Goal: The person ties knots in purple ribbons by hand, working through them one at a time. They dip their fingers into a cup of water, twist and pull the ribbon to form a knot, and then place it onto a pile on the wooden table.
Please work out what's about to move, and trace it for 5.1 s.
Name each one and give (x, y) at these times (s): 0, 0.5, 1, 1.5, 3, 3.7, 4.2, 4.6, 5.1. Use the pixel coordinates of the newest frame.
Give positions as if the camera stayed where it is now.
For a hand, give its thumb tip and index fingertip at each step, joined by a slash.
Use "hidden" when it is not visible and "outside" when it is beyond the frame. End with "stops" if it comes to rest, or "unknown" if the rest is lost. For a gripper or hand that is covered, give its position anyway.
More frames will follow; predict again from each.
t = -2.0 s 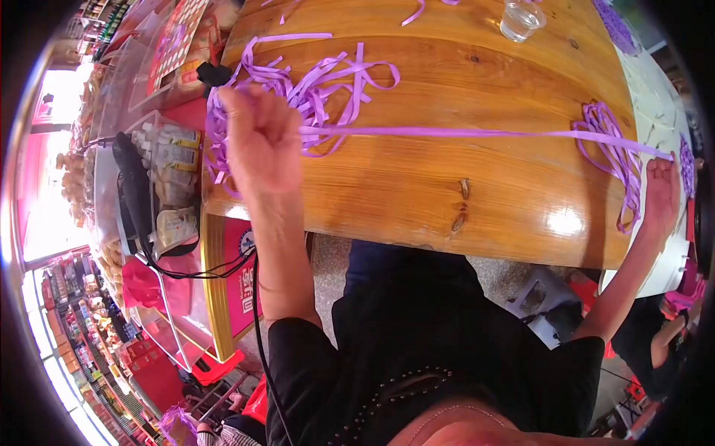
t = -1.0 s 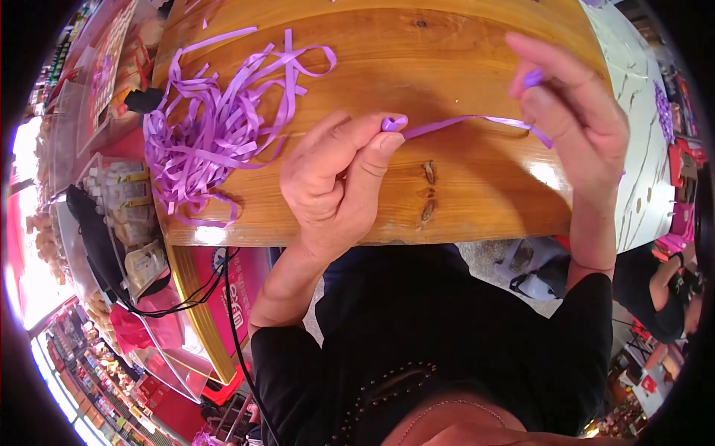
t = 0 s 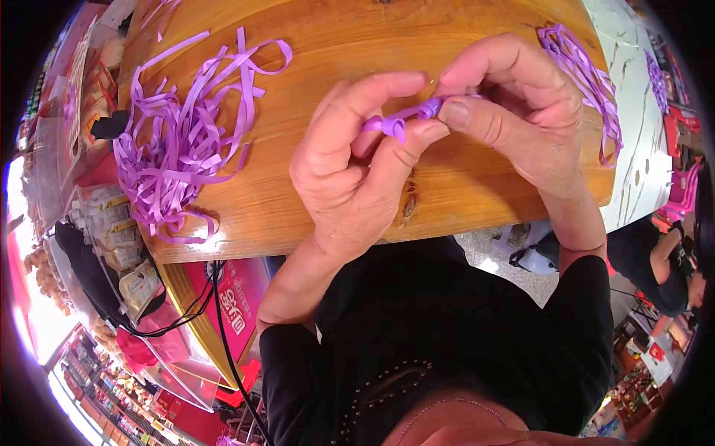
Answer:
purple ribbon: (411, 113) (413, 112) (411, 93) (432, 97) (427, 120) (405, 107) (389, 112) (401, 107) (418, 116)
left hand: (429, 123)/(415, 88) (424, 126)/(415, 99) (400, 112)/(397, 94) (409, 120)/(405, 97) (424, 138)/(416, 110) (442, 173)/(428, 144) (447, 193)/(433, 166) (428, 170)/(415, 140) (423, 163)/(403, 112)
right hand: (455, 109)/(451, 75) (450, 121)/(451, 89) (457, 102)/(439, 61) (452, 101)/(443, 71) (447, 132)/(443, 107) (445, 176)/(460, 146) (445, 196)/(451, 165) (439, 181)/(422, 118) (441, 130)/(434, 95)

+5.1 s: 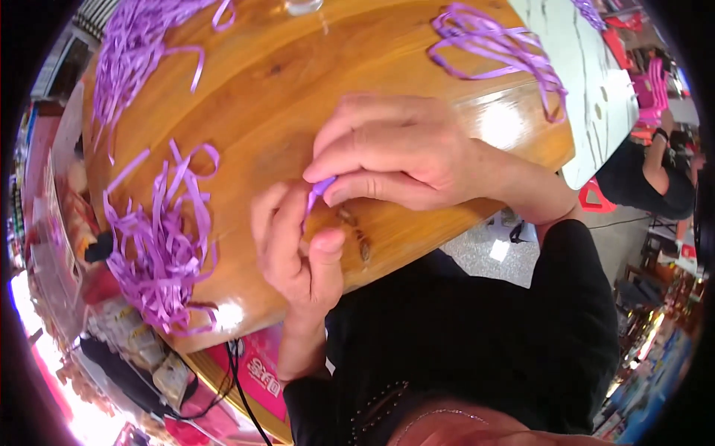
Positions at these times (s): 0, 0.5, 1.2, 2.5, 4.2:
purple ribbon: (320, 190) (554, 61) hidden hidden hidden
purple ribbon: hidden hidden hidden (146, 274) (112, 142)
left hand: (339, 228)/(311, 186) (269, 202)/(267, 190) (314, 189)/(306, 183) (343, 195)/(338, 174) (295, 193)/(291, 187)

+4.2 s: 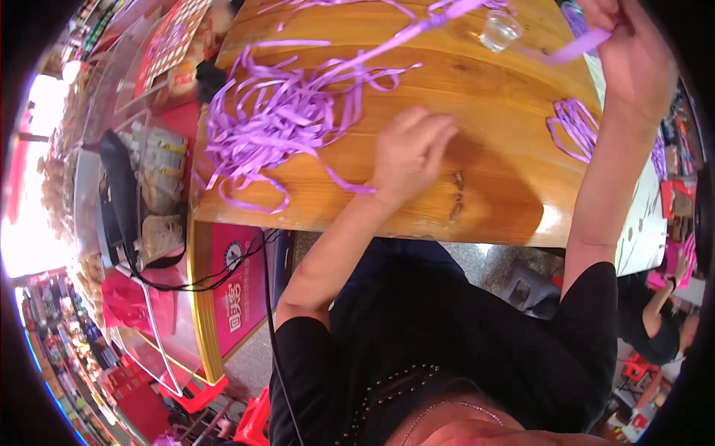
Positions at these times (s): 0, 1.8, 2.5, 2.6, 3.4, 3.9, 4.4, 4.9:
purple ribbon: (458, 11) (467, 106) (469, 100) (476, 116) (481, 100) (486, 128) (482, 136) (482, 136)
left hand: (449, 135)/(452, 128) (474, 89)/(468, 85) (487, 90)/(483, 88) (495, 90)/(492, 89) (504, 104)/(501, 100) (504, 95)/(504, 96) (498, 112)/(495, 112) (501, 100)/(496, 99)

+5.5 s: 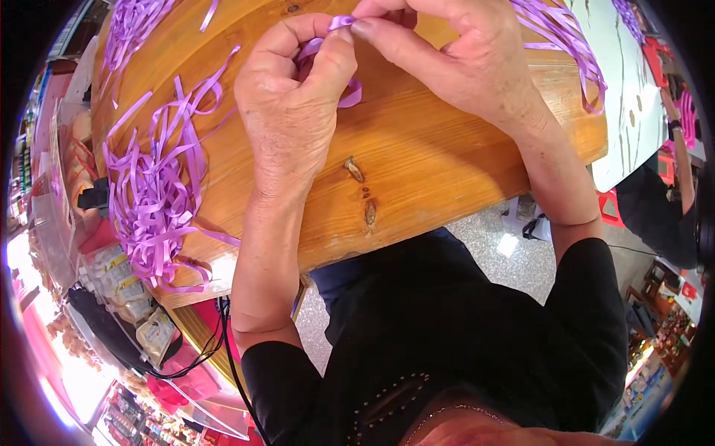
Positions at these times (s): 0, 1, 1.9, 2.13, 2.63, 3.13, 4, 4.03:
purple ribbon: (353, 96) (354, 99) (335, 99) (337, 96) (345, 93) (341, 37) (344, 87) (339, 89)
left hand: (342, 32)/(341, 25) (325, 38)/(337, 24) (348, 45)/(342, 30) (341, 43)/(340, 31) (347, 45)/(349, 34) (328, 41)/(328, 40) (307, 49)/(316, 39) (301, 51)/(312, 39)
right hand: (380, 23)/(385, 11) (374, 16)/(362, 6) (381, 15)/(371, 14) (399, 34)/(378, 22) (382, 34)/(364, 7) (385, 35)/(379, 14) (352, 72)/(322, 14) (342, 84)/(310, 19)

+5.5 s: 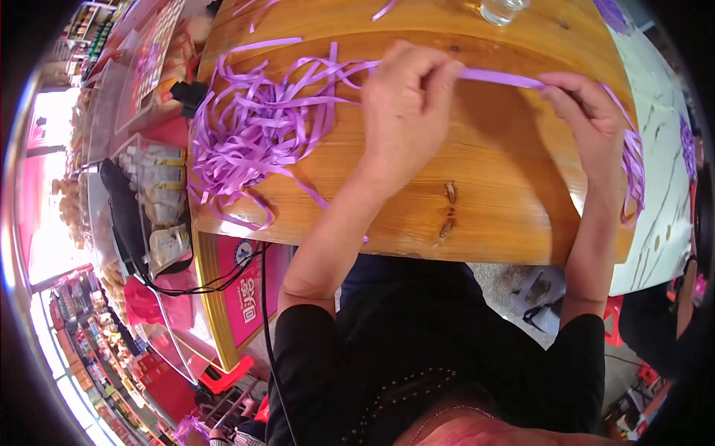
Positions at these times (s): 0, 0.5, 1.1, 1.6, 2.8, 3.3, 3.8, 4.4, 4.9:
purple ribbon: (475, 74) (413, 63) (444, 67) (457, 72) (442, 61) (449, 65) (453, 67) (459, 74) (470, 81)
left hand: (457, 71)/(452, 70) (504, 116)/(504, 102) (479, 100)/(479, 95) (476, 101)/(477, 96) (487, 108)/(486, 98) (474, 98)/(475, 89) (478, 104)/(479, 92) (480, 111)/(480, 105) (485, 110)/(483, 101)
right hand: (551, 97)/(541, 82) (516, 110)/(510, 94) (547, 88)/(545, 67) (513, 113)/(512, 97) (501, 112)/(496, 90) (515, 114)/(516, 106) (493, 112)/(489, 109) (510, 110)/(508, 95) (513, 110)/(513, 97)

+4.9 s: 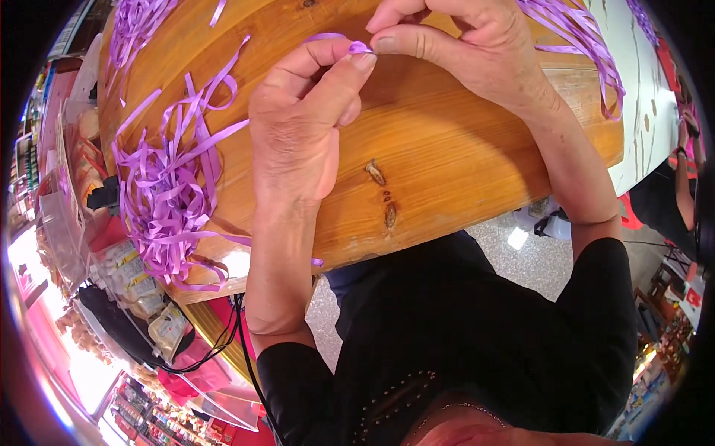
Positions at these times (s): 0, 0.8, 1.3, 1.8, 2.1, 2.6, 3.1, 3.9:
purple ribbon: (322, 37) (367, 54) (361, 63) (328, 35) (317, 43) (323, 40) (314, 42) (329, 50)
left hand: (363, 61)/(359, 49) (360, 67)/(361, 47) (338, 56)/(353, 44) (345, 63)/(355, 49) (349, 67)/(358, 54) (367, 71)/(371, 48) (346, 62)/(357, 46) (315, 44)/(316, 42)
right hand: (397, 43)/(388, 25) (385, 42)/(382, 52) (409, 47)/(396, 23) (402, 68)/(390, 50) (403, 48)/(396, 30) (403, 50)/(399, 44) (404, 35)/(388, 20) outside

